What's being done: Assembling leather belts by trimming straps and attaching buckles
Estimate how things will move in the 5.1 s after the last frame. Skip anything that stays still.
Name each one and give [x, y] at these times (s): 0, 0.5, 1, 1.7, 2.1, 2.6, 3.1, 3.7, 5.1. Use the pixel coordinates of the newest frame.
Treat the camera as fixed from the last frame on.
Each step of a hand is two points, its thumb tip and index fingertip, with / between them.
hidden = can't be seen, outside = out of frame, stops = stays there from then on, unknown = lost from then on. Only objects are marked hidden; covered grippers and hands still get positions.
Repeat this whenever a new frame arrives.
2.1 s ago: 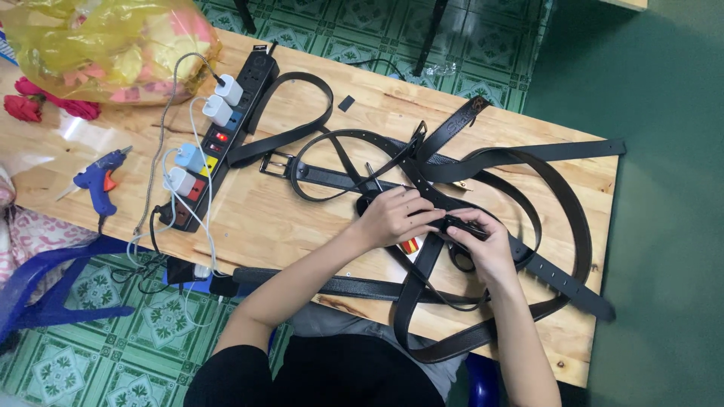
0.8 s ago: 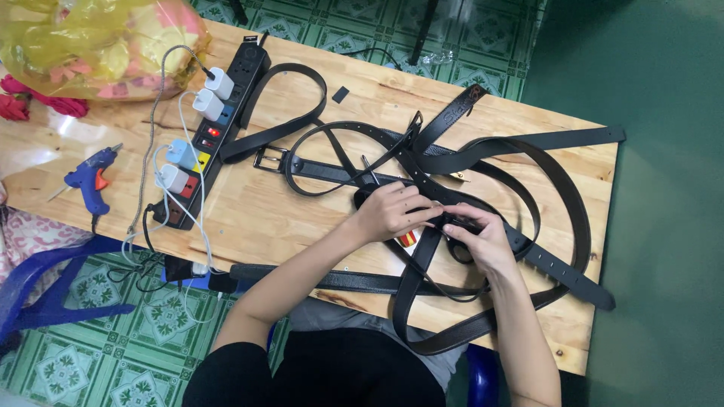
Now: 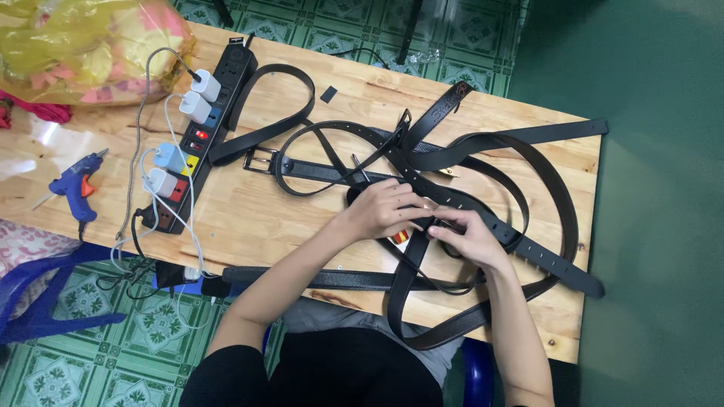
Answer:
black belt with dark buckle: [425, 222] [421, 226] [422, 229] [419, 188] [418, 195] [419, 199] [406, 201] [407, 194] [421, 200]
left hand: [424, 227]/[430, 211] [423, 232]/[427, 217] [423, 234]/[429, 222] [427, 224]/[413, 220] [449, 227]/[450, 214] [437, 223]/[441, 211] [434, 213]/[439, 201] [423, 203]/[426, 192] [411, 192]/[411, 202]
right hand: [427, 233]/[422, 217] [427, 232]/[410, 223] [426, 241]/[414, 242] [431, 221]/[431, 217] [428, 219]/[433, 212] [429, 213]/[431, 204] [437, 213]/[445, 203] [435, 218]/[458, 189] [447, 218]/[441, 191]

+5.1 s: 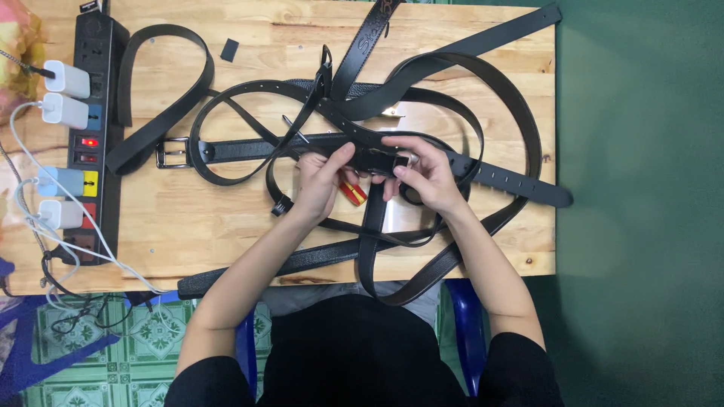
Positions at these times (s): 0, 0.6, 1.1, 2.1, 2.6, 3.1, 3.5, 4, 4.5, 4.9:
black belt with dark buckle: [364, 156] [360, 153] [357, 150] [364, 155] [368, 156] [332, 152] [332, 155] [331, 157] [331, 159] [335, 164]
left hand: [352, 148]/[355, 159] [348, 143]/[352, 157] [346, 140]/[358, 159] [358, 150]/[366, 163] [361, 149]/[366, 158] [366, 154]/[367, 152] [362, 158]/[364, 143] [354, 165]/[360, 141] [359, 164]/[363, 142] [376, 172]/[364, 131]
right hand: [395, 171]/[382, 141] [387, 172]/[386, 139] [373, 178]/[385, 137] [380, 162]/[396, 151] [376, 167]/[386, 150] [379, 162]/[391, 161] [377, 166]/[394, 171] [369, 174]/[378, 159] [376, 170]/[372, 154] [379, 169]/[379, 161]

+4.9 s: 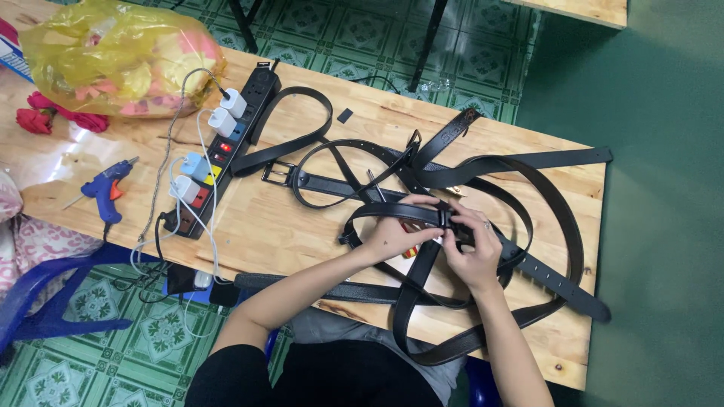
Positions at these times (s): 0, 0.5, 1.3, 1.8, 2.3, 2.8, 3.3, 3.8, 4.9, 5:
black belt with dark buckle: [409, 213] [403, 215] [408, 232] [409, 228] [437, 204] [442, 214] [439, 218] [444, 242] [389, 268] [389, 268]
left hand: [439, 230]/[438, 196] [440, 229]/[426, 212] [442, 232]/[433, 221] [450, 237]/[437, 217] [449, 255]/[440, 256] [442, 222]/[446, 205] [440, 221]/[440, 202] [447, 249]/[451, 225] [424, 210]/[439, 189] [423, 209]/[433, 177]
right hand: [447, 225]/[450, 218] [446, 222]/[453, 223] [446, 224]/[453, 229] [447, 226]/[467, 210] [469, 216]/[498, 200] [444, 227]/[464, 211] [452, 226]/[466, 222] [487, 228]/[485, 222] [459, 198]/[462, 192] [467, 195]/[474, 196]

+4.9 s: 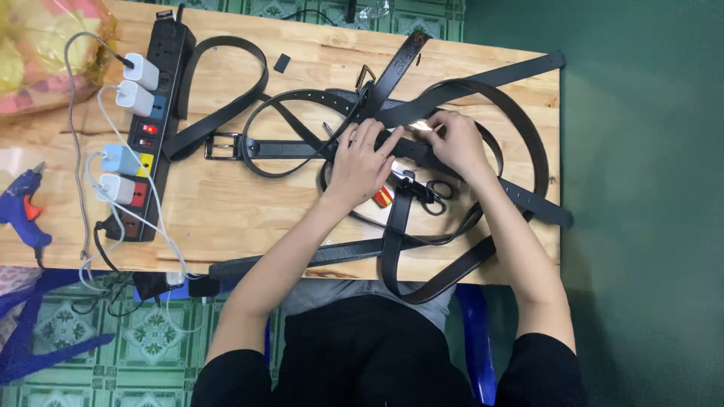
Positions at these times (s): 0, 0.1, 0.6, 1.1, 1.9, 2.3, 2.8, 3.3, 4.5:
dark belt with gold buckle: [540, 161] [539, 163] [545, 172] [544, 167] [512, 229] [535, 163] [531, 141] [532, 140] [539, 157]
black strap without buckle: [430, 99] [430, 99] [430, 99] [430, 99] [533, 61] [460, 110] [468, 86] stops
left hand: [392, 154]/[404, 129] [391, 154]/[395, 117] [404, 163]/[407, 136] [411, 179]/[393, 138] [379, 152]/[405, 148] [380, 159]/[403, 150] [381, 162]/[404, 132] [373, 156]/[394, 125] [397, 174]/[398, 154]
right hand: [424, 134]/[426, 127] [433, 129]/[440, 129] [493, 160]/[496, 169] [434, 171]/[433, 170] [532, 91]/[547, 64] [456, 127]/[447, 107] [415, 163]/[415, 141] [414, 140]/[409, 144] [426, 156]/[425, 166]

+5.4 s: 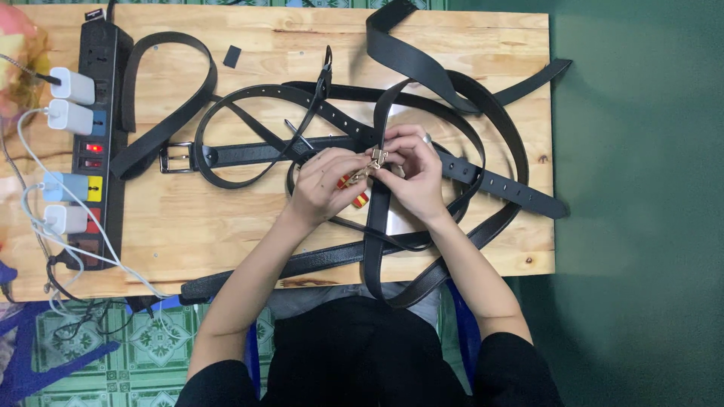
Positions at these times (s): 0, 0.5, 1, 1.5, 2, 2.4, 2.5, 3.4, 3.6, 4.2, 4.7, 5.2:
dark belt with gold buckle: [520, 161] [524, 158] [523, 160] [523, 161] [523, 155] [520, 141] [520, 142] [523, 145] [522, 143] [521, 144] [522, 152] [519, 155]
left hand: [370, 174]/[368, 162] [377, 171]/[369, 139] [355, 146]/[361, 130] [342, 138]/[357, 132] [371, 167]/[368, 137] [369, 163]/[366, 140] [368, 161]/[368, 140] [369, 165]/[375, 142] [367, 163]/[373, 144] [359, 155]/[360, 138] [329, 135]/[336, 130] [301, 113]/[321, 95]
right hand: [367, 167]/[385, 148] [363, 170]/[378, 150] [368, 166]/[383, 142] [368, 161]/[373, 147] [365, 165]/[375, 154] [367, 165]/[377, 152] [370, 162]/[379, 152] [376, 162]/[384, 155] [381, 158]/[385, 154] [382, 160]/[369, 160] [372, 165]/[362, 162] [371, 167]/[365, 169]

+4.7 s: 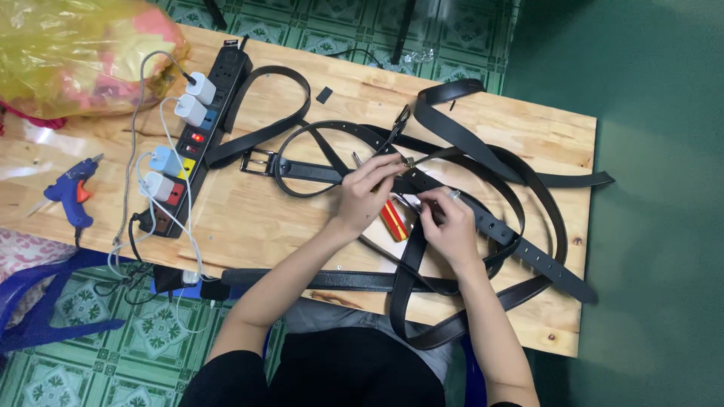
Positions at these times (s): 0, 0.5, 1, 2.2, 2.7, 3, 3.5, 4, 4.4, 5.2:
black stitched belt with silver buckle: [355, 280] [355, 280] [355, 280] [355, 280] [355, 280] [343, 284] [360, 267] [358, 271] [352, 275] [326, 277]
left hand: [396, 170]/[404, 166] [377, 148]/[399, 137] [406, 126]/[408, 128] [381, 107]/[388, 82] [328, 253]/[328, 240] [317, 301]/[317, 278] [332, 265]/[344, 255] [338, 266]/[343, 258] [311, 253]/[314, 247] [263, 205]/[259, 194]
right hand: [423, 204]/[416, 199] [422, 205]/[417, 206] [424, 204]/[418, 203] [423, 206]/[417, 203] [421, 202]/[415, 198] [447, 200]/[441, 195] [482, 283]/[475, 283] [483, 297]/[476, 291] [419, 368]/[433, 350] [382, 319]/[411, 319]

